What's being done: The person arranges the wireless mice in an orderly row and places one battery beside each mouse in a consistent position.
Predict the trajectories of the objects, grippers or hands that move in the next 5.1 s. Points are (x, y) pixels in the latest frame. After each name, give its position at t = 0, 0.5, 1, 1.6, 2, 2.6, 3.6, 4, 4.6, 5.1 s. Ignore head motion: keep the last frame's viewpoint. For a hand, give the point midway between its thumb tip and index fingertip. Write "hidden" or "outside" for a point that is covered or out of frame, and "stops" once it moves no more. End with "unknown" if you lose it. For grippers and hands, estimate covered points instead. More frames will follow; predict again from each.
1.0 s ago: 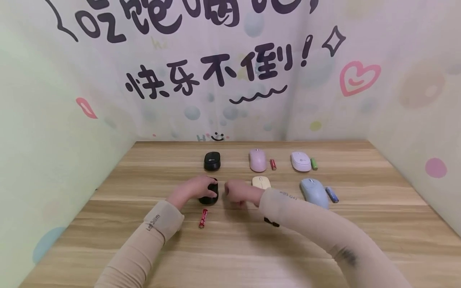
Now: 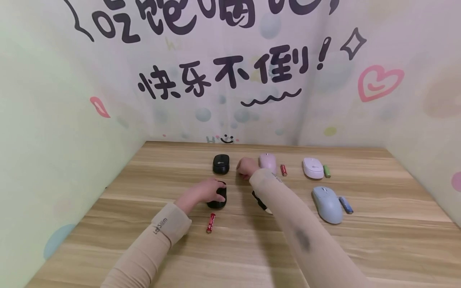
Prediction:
red battery with white markings: (210, 222) (210, 222) (210, 222) (216, 223) (228, 212) hidden (248, 193) (246, 195) (243, 198) (243, 198)
right hand: (237, 171) (250, 156) (307, 157) (312, 163) (312, 164) (314, 165) (314, 163) (325, 163) (337, 170) (358, 185)

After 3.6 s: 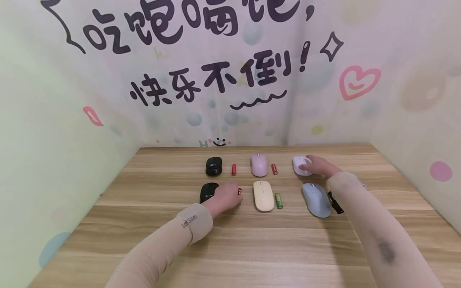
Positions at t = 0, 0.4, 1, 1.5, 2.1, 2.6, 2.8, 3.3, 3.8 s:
left hand: (237, 195) (236, 198) (227, 184) (182, 179) (182, 181) unknown
right hand: (302, 161) (312, 160) (323, 166) (343, 179) (345, 180) (342, 181) stops

